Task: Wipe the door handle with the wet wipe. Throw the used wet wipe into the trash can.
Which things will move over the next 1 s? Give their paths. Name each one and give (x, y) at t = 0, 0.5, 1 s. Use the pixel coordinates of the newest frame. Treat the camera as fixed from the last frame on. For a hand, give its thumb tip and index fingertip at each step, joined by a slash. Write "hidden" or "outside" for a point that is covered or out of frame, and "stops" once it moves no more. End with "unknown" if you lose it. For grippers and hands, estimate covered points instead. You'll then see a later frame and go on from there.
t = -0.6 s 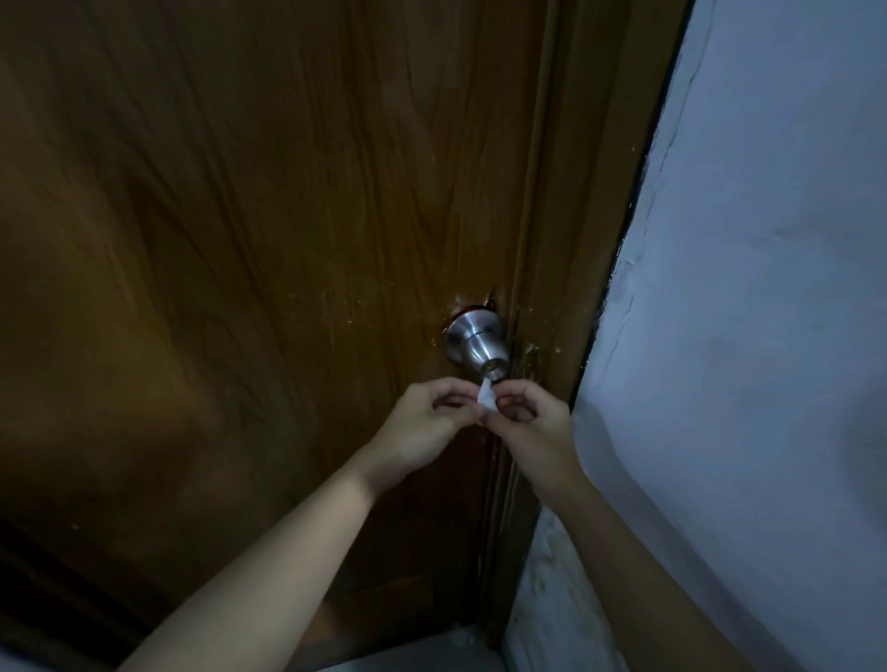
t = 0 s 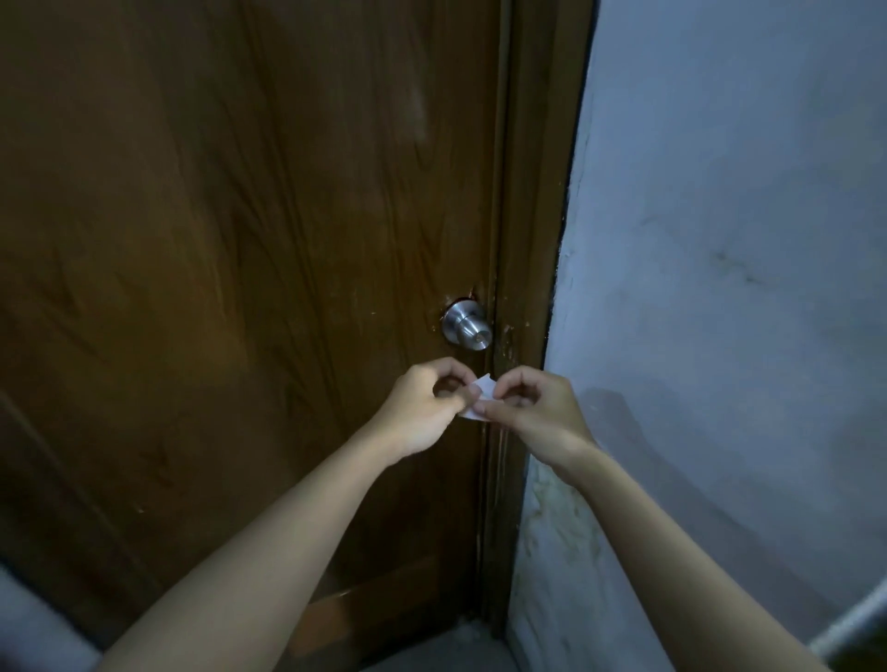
white wet wipe: (481, 396) (623, 622) outside
left hand: (479, 387)/(484, 385) (619, 617)/(624, 614) outside
right hand: (473, 407)/(488, 400) (614, 643)/(641, 625) outside

